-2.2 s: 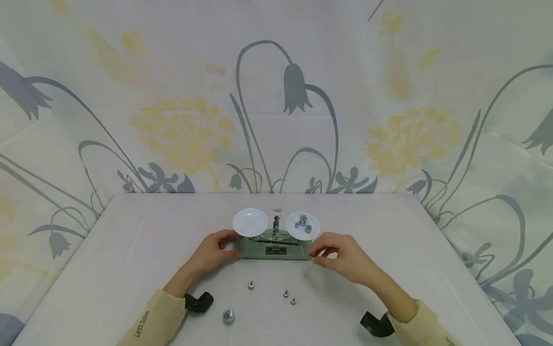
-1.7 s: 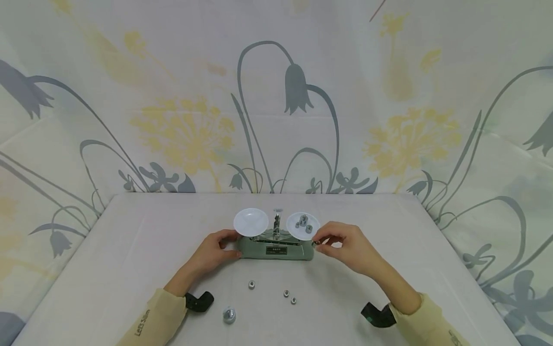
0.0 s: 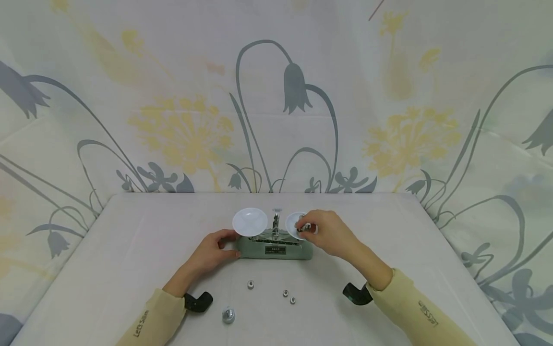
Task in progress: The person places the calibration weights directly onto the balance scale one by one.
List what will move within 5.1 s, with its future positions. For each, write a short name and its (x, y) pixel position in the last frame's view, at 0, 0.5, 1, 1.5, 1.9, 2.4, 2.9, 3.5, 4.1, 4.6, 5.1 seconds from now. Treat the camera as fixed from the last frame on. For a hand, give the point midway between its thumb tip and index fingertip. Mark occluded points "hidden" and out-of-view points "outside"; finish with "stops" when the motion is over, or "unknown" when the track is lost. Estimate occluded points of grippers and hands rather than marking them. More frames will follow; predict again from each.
left hand: (243, 243) (243, 244) (243, 243) (243, 243) (243, 243) (243, 243) (238, 241) (233, 259) (236, 293) (233, 307) (233, 317)
right hand: (301, 232) (309, 227) (327, 223) (327, 230) (316, 240) (310, 244) (309, 246) (303, 245) stops

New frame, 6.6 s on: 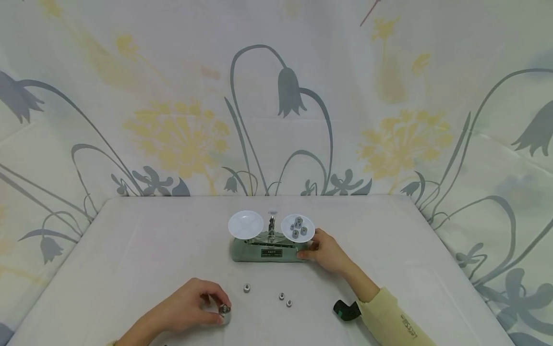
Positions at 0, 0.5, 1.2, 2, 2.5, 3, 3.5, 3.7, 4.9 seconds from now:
large silver calibration weight: (225, 312) (223, 305) (218, 286) (217, 259) (216, 244) (220, 225) (233, 219) (237, 219) (242, 223)
left hand: (231, 311) (228, 304) (225, 287) (223, 259) (222, 244) (227, 226) (239, 220) (241, 219) (246, 223)

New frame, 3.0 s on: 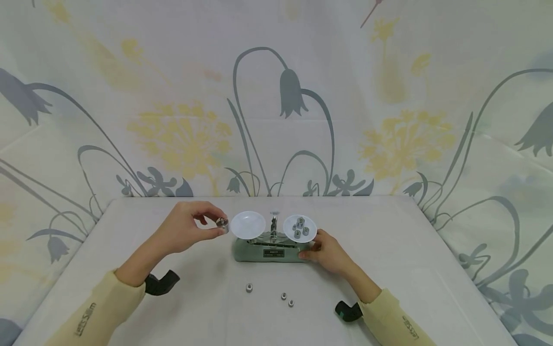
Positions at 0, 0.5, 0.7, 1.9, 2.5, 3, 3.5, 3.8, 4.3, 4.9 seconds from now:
large silver calibration weight: (223, 225) (236, 219) (239, 219) (244, 223) stops
left hand: (229, 226) (241, 220) (243, 219) (249, 223) (239, 224) (226, 239) (235, 261) (242, 268) (252, 282) (255, 287)

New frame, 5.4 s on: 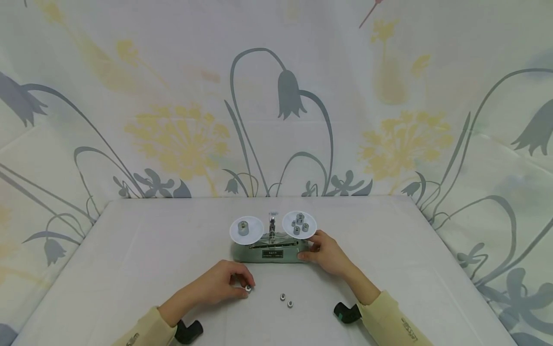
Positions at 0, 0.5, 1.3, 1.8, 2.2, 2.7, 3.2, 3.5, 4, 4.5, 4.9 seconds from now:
small silver calibration weight: (248, 288) (249, 289) (249, 285) (245, 277) (243, 268) (240, 263) (235, 254) (236, 248) (238, 239) (241, 236) (243, 236)
left hand: (254, 289) (254, 289) (253, 285) (250, 275) (247, 266) (245, 262) (242, 254) (242, 248) (244, 240) (246, 237) (246, 236)

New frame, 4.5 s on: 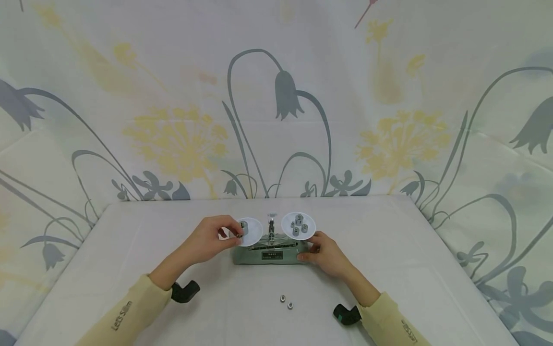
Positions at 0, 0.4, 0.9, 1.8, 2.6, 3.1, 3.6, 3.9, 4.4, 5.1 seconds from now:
left hand: (245, 239) (245, 237) (242, 242) (255, 263) (282, 288) (288, 293) (288, 298) stops

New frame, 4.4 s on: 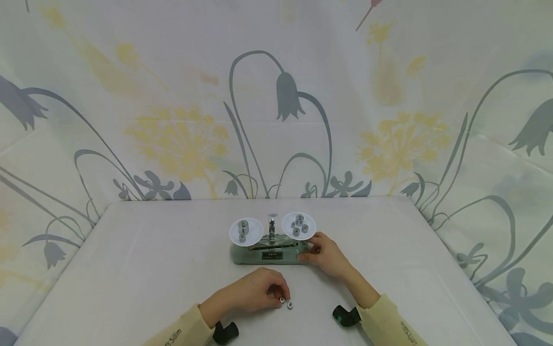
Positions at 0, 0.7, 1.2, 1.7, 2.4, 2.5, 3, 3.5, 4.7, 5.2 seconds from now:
small silver calibration weight: (282, 300) (282, 298) (281, 292) (278, 285) (270, 274) (268, 272) (258, 261) (249, 249) (249, 237) (256, 233)
left hand: (286, 301) (287, 298) (285, 292) (282, 284) (274, 273) (272, 271) (262, 262) (253, 250) (254, 238) (259, 233)

